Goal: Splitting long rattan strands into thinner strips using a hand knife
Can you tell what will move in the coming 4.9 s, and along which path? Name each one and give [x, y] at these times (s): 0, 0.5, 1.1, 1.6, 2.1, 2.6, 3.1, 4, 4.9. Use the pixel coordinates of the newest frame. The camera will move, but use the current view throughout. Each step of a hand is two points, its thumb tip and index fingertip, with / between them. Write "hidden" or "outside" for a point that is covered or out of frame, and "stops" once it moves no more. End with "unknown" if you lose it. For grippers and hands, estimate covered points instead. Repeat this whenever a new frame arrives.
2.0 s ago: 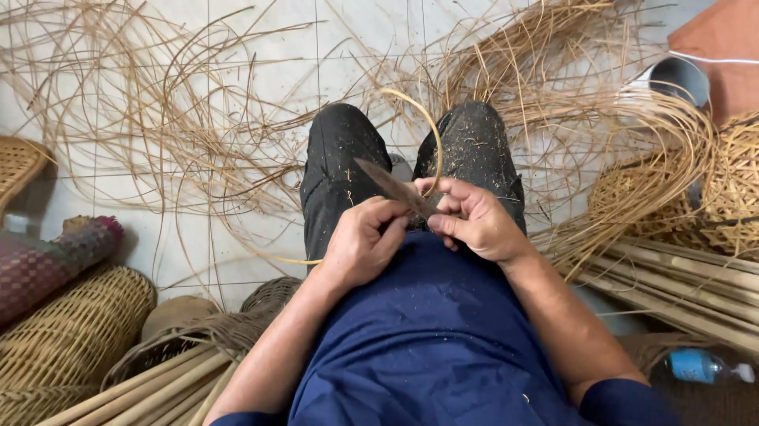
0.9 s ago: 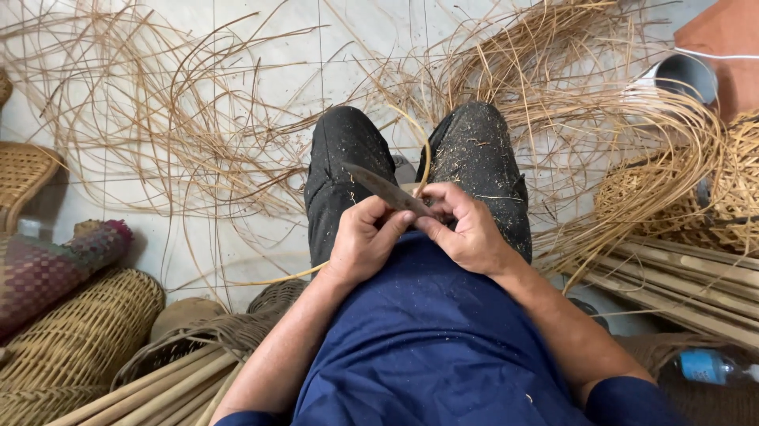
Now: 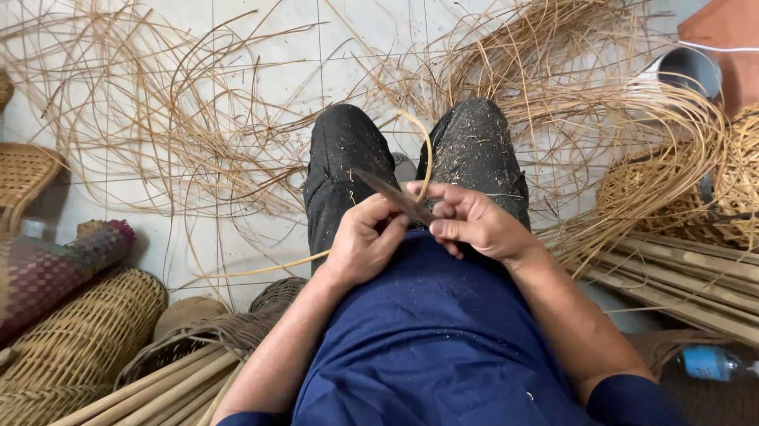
hand knife with dark handle: [416, 211] [415, 207] [497, 170] [438, 190] [414, 203] [438, 172] [415, 204] [503, 154] [441, 201]
long thin rattan strand: [427, 175] [428, 170] [434, 170] [439, 166] [431, 167] [418, 177] [416, 162] [448, 167] [451, 166]
left hand: [409, 218]/[418, 215] [407, 212]/[414, 213] [400, 223]/[408, 218] [401, 216]/[407, 210] [406, 212]/[412, 210] [398, 209]/[392, 212] [392, 205]/[392, 207] [392, 216]/[398, 215] [399, 212]/[401, 209]
right hand: [432, 228]/[414, 188] [431, 224]/[414, 183] [492, 155]/[474, 121] [448, 206]/[432, 165] [427, 219]/[414, 185] [445, 191]/[442, 162] [423, 219]/[414, 177] [503, 157]/[492, 121] [443, 211]/[425, 180]

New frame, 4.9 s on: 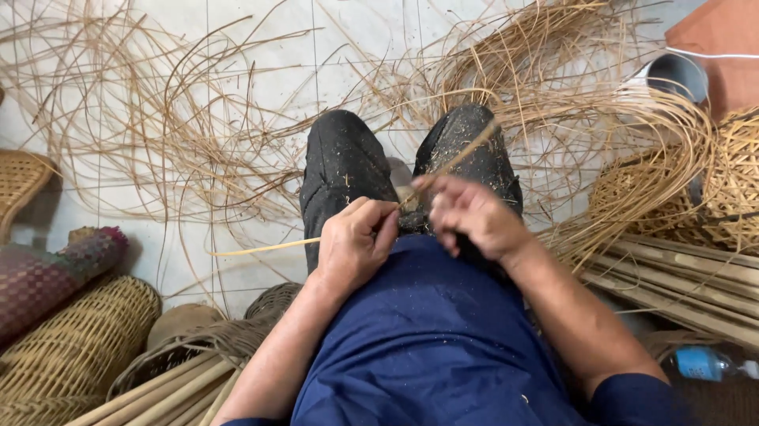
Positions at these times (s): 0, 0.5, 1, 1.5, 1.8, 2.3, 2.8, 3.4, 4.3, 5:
hand knife with dark handle: [436, 204] [496, 166] [409, 211] [405, 210] [408, 207] [405, 212] [404, 212] [410, 215] [437, 202] [526, 146]
long thin rattan strand: [446, 169] [445, 171] [435, 161] [438, 163] [443, 161] [443, 158] [443, 157] [441, 153] [452, 157] [454, 160]
left hand: [395, 214]/[396, 212] [398, 221]/[399, 219] [398, 219]/[407, 224] [406, 215]/[409, 224] [399, 212]/[396, 225] [410, 217]/[410, 204] [407, 218]/[410, 203] [393, 212]/[396, 211] [396, 218]/[401, 215] [393, 223]/[396, 222]
right hand: [439, 214]/[421, 183] [489, 160]/[476, 130] [422, 226]/[405, 188] [417, 228]/[406, 186] [413, 223]/[407, 189] [416, 229]/[417, 201] [417, 228]/[413, 193] [423, 232]/[413, 194] [436, 207]/[421, 172] [518, 133]/[522, 92]

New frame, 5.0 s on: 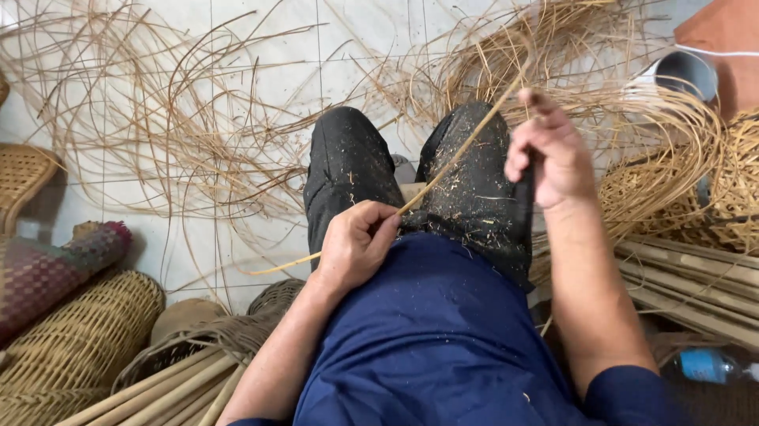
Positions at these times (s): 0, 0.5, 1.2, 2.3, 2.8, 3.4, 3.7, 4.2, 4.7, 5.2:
hand knife with dark handle: [530, 142] [475, 159] [453, 162] [412, 197] [409, 201] [518, 159] [456, 195] [423, 200] [416, 200] [409, 202]
long thin rattan strand: [457, 157] [454, 158] [463, 147] [452, 153] [453, 153] [474, 154] [476, 152] [458, 147] [446, 143] [442, 141]
left hand: [396, 221]/[399, 220] [400, 217]/[401, 214] [402, 222]/[402, 221] [412, 209]/[410, 216] [401, 214]/[413, 211] [396, 220]/[403, 219] [400, 220]/[404, 219] [403, 214]/[404, 214] [400, 213]/[407, 215] [408, 211]/[413, 212]
right hand: [522, 129]/[525, 88] [479, 169]/[471, 134] [460, 175]/[453, 162] [419, 214]/[410, 190] [430, 207]/[421, 171] [513, 149]/[505, 116] [449, 203]/[442, 189] [434, 212]/[423, 175] [428, 216]/[416, 179] [421, 220]/[413, 177]

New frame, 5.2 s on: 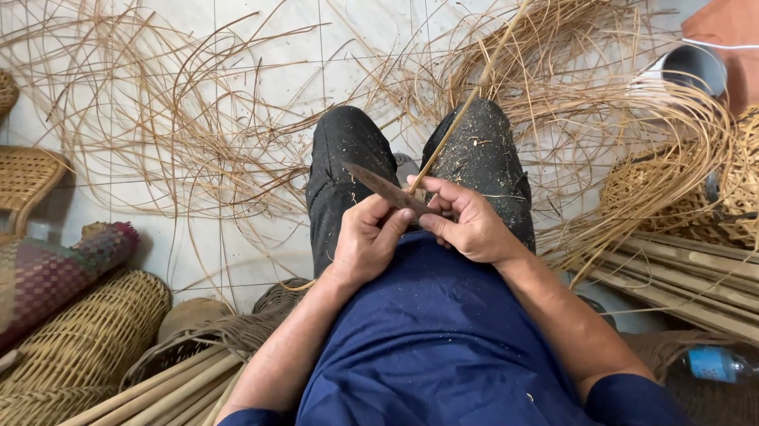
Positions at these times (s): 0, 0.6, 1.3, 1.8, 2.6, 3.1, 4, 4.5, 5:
hand knife with dark handle: [412, 204] [412, 201] [414, 207] [410, 205] [412, 219] [409, 207] [546, 164] [467, 191] [429, 206]
long thin rattan strand: [444, 143] [449, 143] [441, 143] [446, 147] [462, 145] [461, 145] [449, 145] [474, 147] [483, 145]
left hand: [410, 212]/[414, 213] [406, 212]/[405, 220] [401, 210]/[407, 204] [404, 211]/[412, 205] [402, 217]/[416, 209] [407, 213]/[403, 224] [386, 206]/[396, 190] [403, 216]/[407, 209] [405, 216]/[406, 210]
right hand: [423, 221]/[415, 179] [420, 219]/[421, 189] [421, 222]/[423, 176] [414, 218]/[401, 183] [425, 237]/[410, 188] [418, 224]/[409, 183] [547, 136]/[543, 103] [459, 195]/[445, 159] [442, 223]/[430, 195]

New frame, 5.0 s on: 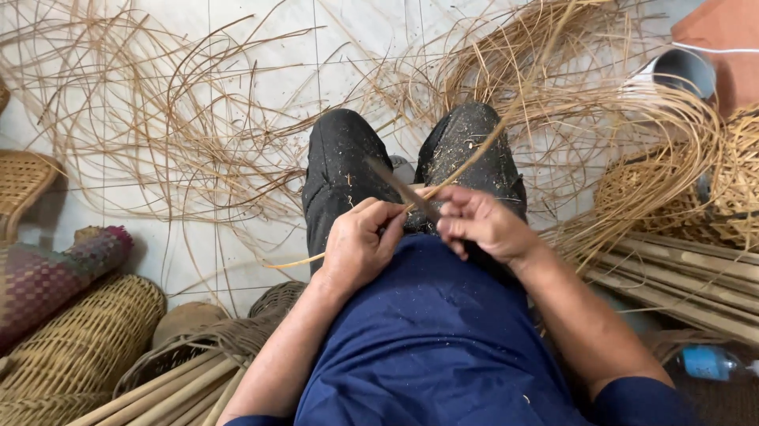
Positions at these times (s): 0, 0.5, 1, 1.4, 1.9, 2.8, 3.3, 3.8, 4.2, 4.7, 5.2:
hand knife with dark handle: [427, 208] [421, 213] [419, 207] [412, 210] [412, 208] [409, 199] [435, 210] [416, 218] [418, 210] [443, 204] [500, 166]
long thin rattan strand: [482, 148] [499, 143] [467, 140] [459, 141] [439, 144] [442, 146] [456, 140] [494, 147] [471, 138] [481, 139] [482, 139]
right hand: [441, 226]/[429, 198] [439, 228]/[420, 190] [432, 225]/[418, 181] [425, 230]/[413, 184] [417, 225]/[416, 191] [423, 222]/[417, 189] [447, 232]/[432, 190] [430, 240]/[410, 202] [438, 233]/[416, 196] [446, 219]/[427, 181] [495, 171]/[481, 132]

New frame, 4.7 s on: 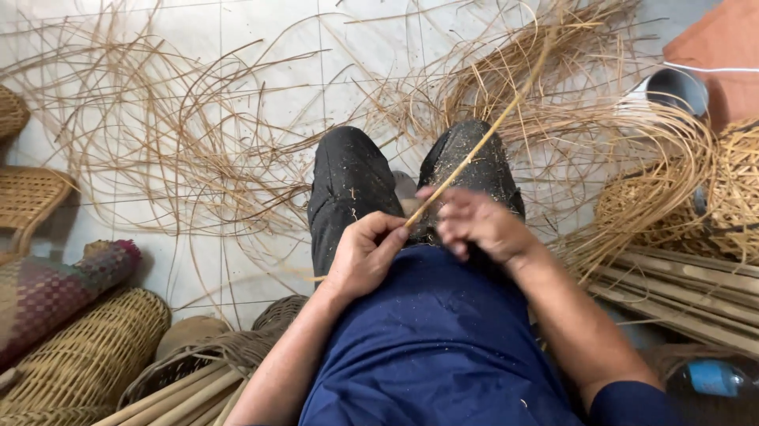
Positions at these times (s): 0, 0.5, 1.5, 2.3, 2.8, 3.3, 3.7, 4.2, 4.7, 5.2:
hand knife with dark handle: [441, 213] [496, 175] [424, 213] [410, 220] [411, 224] [403, 211] [519, 147] [497, 173] [490, 200] [451, 206]
long thin rattan strand: [477, 149] [478, 149] [466, 146] [427, 148] [443, 149] [427, 149] [449, 149] [473, 153] [460, 149] [472, 151]
left hand: [404, 233]/[409, 229] [403, 234]/[405, 226] [404, 229]/[409, 227] [417, 222]/[416, 229] [412, 233]/[415, 227] [406, 223]/[403, 228] [388, 222]/[398, 212] [399, 232]/[408, 222] [398, 223]/[406, 217] [402, 231]/[408, 229]
right hand: [444, 228]/[426, 190] [491, 180]/[477, 143] [437, 229]/[420, 195] [423, 238]/[420, 188] [421, 241]/[412, 190] [413, 231]/[399, 199] [519, 157]/[526, 118] [491, 172]/[478, 133] [481, 203]/[455, 177] [447, 213]/[427, 179]

